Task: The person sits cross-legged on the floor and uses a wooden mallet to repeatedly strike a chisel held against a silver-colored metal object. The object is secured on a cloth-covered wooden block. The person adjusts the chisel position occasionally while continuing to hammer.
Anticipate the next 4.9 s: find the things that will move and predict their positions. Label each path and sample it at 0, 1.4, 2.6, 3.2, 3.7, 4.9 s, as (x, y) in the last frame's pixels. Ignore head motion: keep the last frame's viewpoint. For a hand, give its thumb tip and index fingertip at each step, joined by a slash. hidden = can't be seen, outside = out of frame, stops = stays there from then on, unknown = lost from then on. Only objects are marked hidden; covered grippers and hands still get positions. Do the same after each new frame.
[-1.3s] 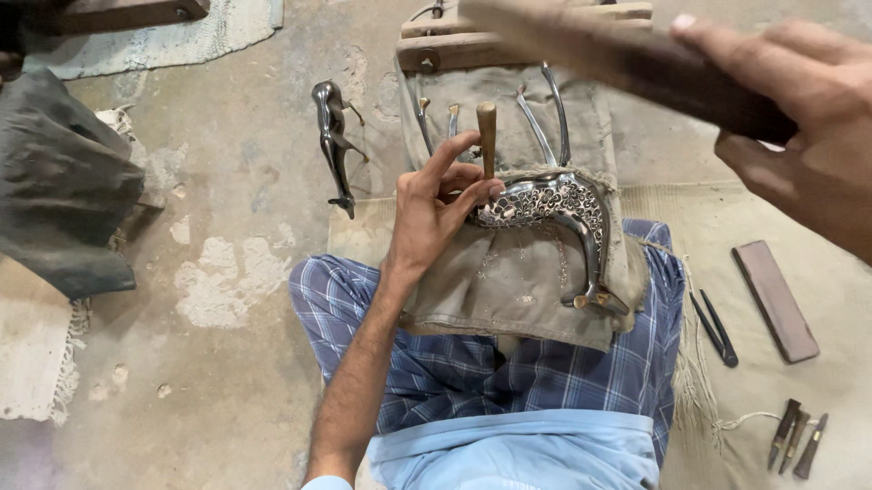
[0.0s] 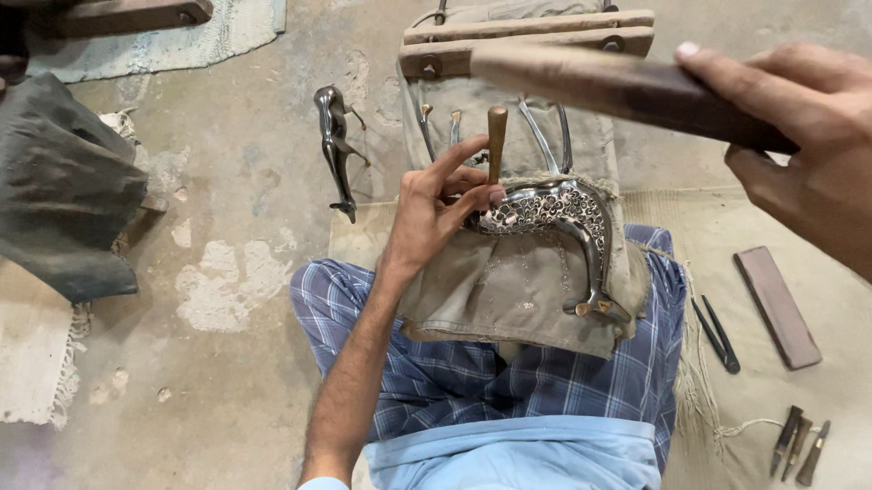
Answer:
wooden mallet stick: (640, 95) (631, 149) (653, 107) (645, 126) (641, 122) (662, 161)
brass-colored chisel: (496, 152) (505, 150) (506, 148) (509, 148) (508, 145) (505, 177)
left hand: (493, 189)/(489, 138) (505, 185)/(501, 133) (504, 188)/(500, 135) (500, 187)/(502, 134) (499, 186)/(503, 132) (512, 209)/(504, 160)
right hand: (735, 138)/(689, 49) (708, 190)/(671, 124) (728, 165)/(704, 69) (726, 171)/(707, 78) (719, 181)/(688, 92) (735, 214)/(706, 134)

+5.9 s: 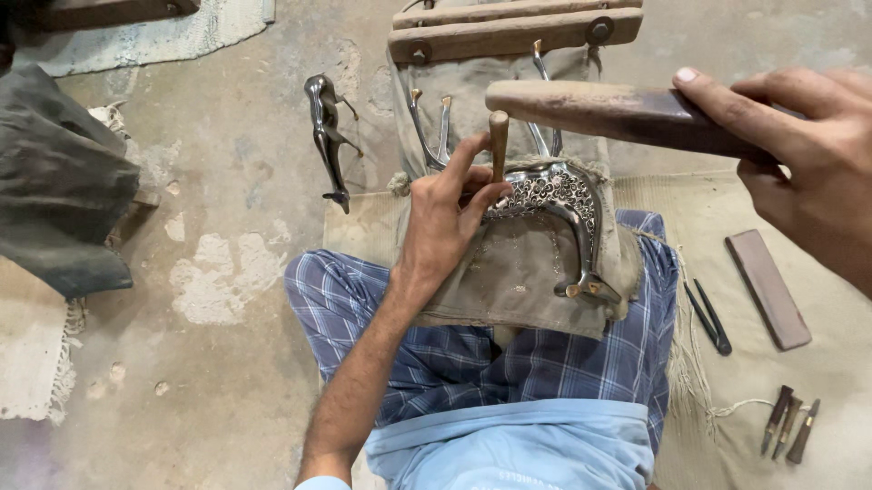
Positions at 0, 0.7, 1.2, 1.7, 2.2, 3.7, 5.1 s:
wooden mallet stick: (636, 117) (631, 109) (633, 106) (634, 103) (647, 89) (662, 168) (678, 179)
brass-colored chisel: (499, 152) (504, 150) (505, 151) (508, 153) (509, 152) (529, 155) (539, 160)
left hand: (510, 187)/(492, 135) (510, 189)/(498, 136) (510, 188)/(502, 137) (510, 188)/(503, 137) (506, 187)/(502, 129) (509, 191)/(535, 141) (512, 196)/(538, 149)
right hand: (740, 148)/(687, 67) (736, 154)/(683, 64) (734, 159)/(691, 67) (725, 155)/(694, 63) (724, 161)/(700, 63) (702, 241)/(708, 158) (694, 262)/(718, 179)

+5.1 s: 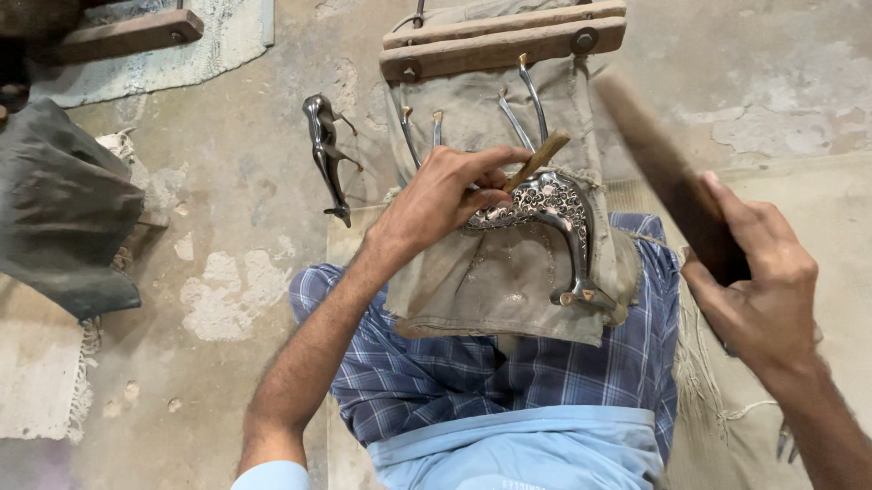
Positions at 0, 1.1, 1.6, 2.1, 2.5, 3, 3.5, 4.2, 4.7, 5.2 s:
wooden mallet stick: (670, 177) (654, 196) (675, 198) (653, 204) (721, 169) (724, 233) (660, 166) (619, 46) (588, 78) (592, 82)
brass-colored chisel: (531, 165) (537, 168) (538, 172) (537, 173) (537, 172) (552, 202) (480, 146) (480, 144) stops
left hand: (507, 202)/(530, 154) (506, 207)/(536, 157) (507, 206)/(537, 159) (504, 209)/(536, 165) (506, 208)/(536, 161) (514, 210)/(544, 187) (490, 183)/(474, 132) (492, 180)/(473, 130) (489, 173)/(464, 126) (488, 171)/(469, 125)
right hand: (691, 259)/(709, 176) (673, 276)/(698, 194) (678, 285)/(709, 206) (678, 283)/(692, 202) (694, 269)/(731, 192) (666, 287)/(722, 235) (679, 239)/(699, 153) (707, 108)/(665, 9) (690, 99)/(619, 29) (691, 95)/(629, 11)

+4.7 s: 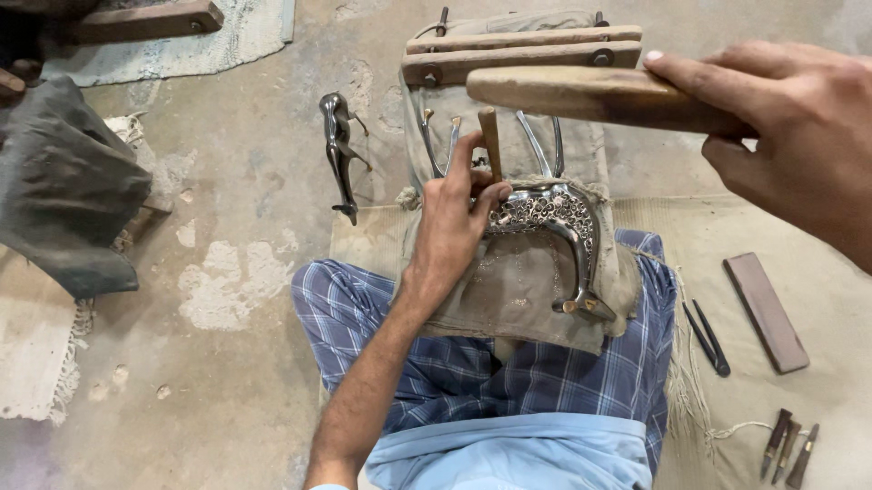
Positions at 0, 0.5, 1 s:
right hand: (712, 127)/(652, 55) (713, 123)/(662, 39) (723, 138)/(667, 58)

